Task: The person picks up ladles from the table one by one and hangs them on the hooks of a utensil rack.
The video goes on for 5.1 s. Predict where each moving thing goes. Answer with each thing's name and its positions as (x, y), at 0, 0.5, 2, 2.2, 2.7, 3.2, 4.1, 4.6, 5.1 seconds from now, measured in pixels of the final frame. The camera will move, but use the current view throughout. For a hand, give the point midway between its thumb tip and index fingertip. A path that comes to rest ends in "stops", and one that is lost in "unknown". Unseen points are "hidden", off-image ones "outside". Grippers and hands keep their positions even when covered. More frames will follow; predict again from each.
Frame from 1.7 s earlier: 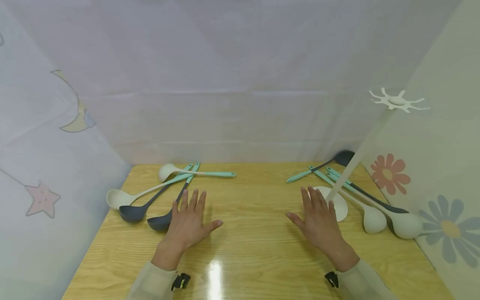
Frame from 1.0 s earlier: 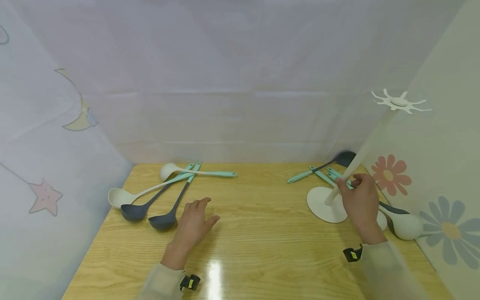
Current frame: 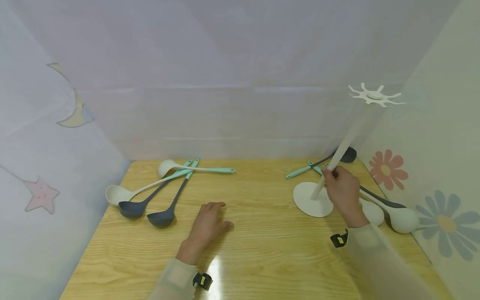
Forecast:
white utensil rack: (341, 152) (303, 153) (255, 166) stops
left hand: (233, 215) (242, 212) (245, 216) (245, 216) (245, 216) (244, 191) (263, 154) stops
right hand: (331, 173) (295, 177) (252, 189) (251, 190) (251, 192) (254, 200) (268, 214) (269, 215) (278, 207)

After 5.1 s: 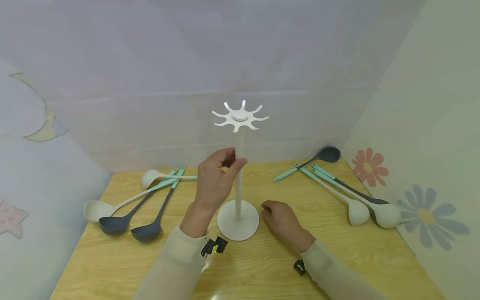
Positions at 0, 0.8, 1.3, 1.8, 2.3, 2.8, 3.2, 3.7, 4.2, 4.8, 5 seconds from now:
dark ladle with mint handle: (310, 161) (309, 162) (309, 162) (311, 161) (310, 153) (298, 146) (287, 154) (275, 172) (252, 193) (242, 193) (240, 194)
right hand: (267, 211) (306, 170) (304, 172) (304, 172) (307, 155) (300, 141) (290, 148) (277, 165) (253, 187) (242, 187) (240, 186)

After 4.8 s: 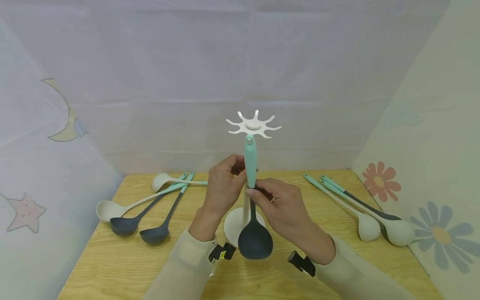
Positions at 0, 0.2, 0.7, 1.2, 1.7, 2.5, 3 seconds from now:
dark ladle with mint handle: (253, 200) (251, 200) (249, 199) (247, 196) (247, 194) stops
left hand: (258, 166) (259, 167) (258, 167) (257, 167) (256, 166) (254, 163) (240, 133)
right hand: (252, 193) (250, 193) (250, 192) (248, 187) (248, 186) (250, 184) (277, 178)

